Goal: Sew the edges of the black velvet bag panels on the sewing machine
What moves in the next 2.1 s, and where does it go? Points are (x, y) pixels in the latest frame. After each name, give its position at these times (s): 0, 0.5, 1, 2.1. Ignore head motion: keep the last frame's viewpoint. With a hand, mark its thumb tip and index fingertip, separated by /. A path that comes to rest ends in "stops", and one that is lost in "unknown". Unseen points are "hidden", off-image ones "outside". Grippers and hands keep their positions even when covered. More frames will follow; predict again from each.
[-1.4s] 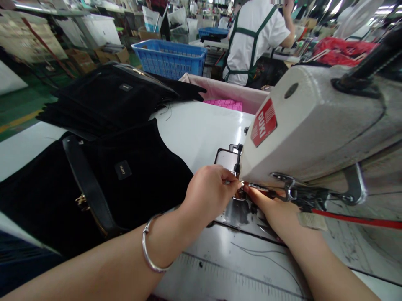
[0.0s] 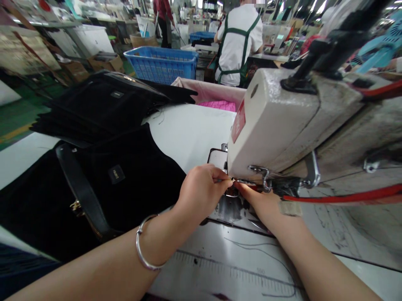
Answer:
right hand: (242, 183)/(244, 181) (239, 183)/(241, 185) (237, 182)/(235, 187) (239, 190)/(240, 195)

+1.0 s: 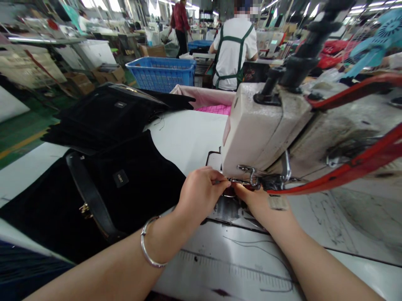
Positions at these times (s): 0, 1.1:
right hand: (235, 182)/(233, 188) (238, 190)/(238, 196)

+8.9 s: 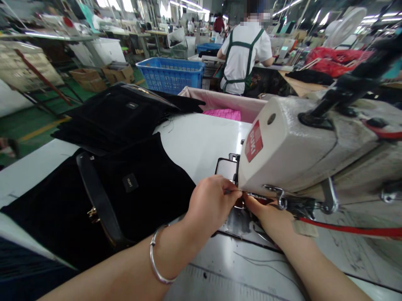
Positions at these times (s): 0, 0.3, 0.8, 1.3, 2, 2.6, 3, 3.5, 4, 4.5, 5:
right hand: (250, 198)/(246, 195) (250, 204)/(247, 198) (247, 201)/(243, 197) (242, 192)/(245, 193) (250, 203)/(244, 202) (249, 201)/(244, 207) (250, 198)/(245, 198) (253, 194)/(247, 190) (246, 193)/(244, 188) (247, 191)/(243, 190) unknown

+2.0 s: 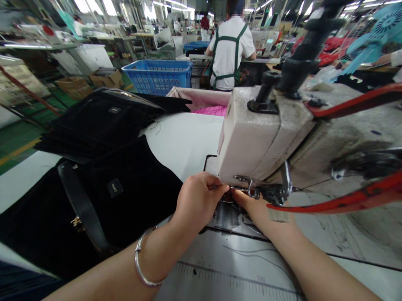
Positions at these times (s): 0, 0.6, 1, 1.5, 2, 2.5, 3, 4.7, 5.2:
black velvet bag panel with leather trim: (90, 206) (90, 206) (90, 206) (90, 206) (90, 206) (90, 206) (90, 206) (54, 223) outside
left hand: (225, 187)/(226, 191) (226, 188)/(226, 189) (223, 187)/(226, 189) (223, 186)/(226, 189) (223, 187)/(225, 190) (224, 186)/(225, 190) (223, 188)/(225, 190) (102, 198)/(118, 183) unknown
right hand: (240, 197)/(235, 196) (237, 195)/(234, 201) (239, 192)/(235, 193) (241, 188)/(236, 184) (236, 188)/(234, 182) (237, 186)/(234, 185) unknown

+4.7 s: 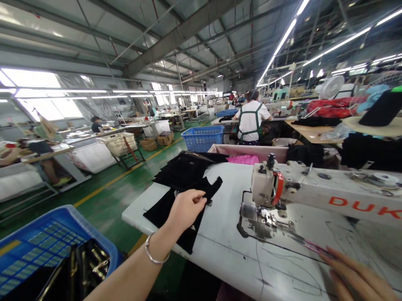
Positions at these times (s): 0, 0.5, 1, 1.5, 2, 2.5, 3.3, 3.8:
black velvet bag panel with leather trim: (179, 212) (184, 207) (202, 216) (197, 222) (203, 216) (204, 209) stops
left hand: (206, 200)/(208, 196) (185, 200)/(188, 194) (218, 245)/(228, 235) (245, 241)/(253, 224) (256, 223)/(262, 212) (256, 214)/(259, 216) (264, 226)/(266, 228) (260, 220)/(263, 221)

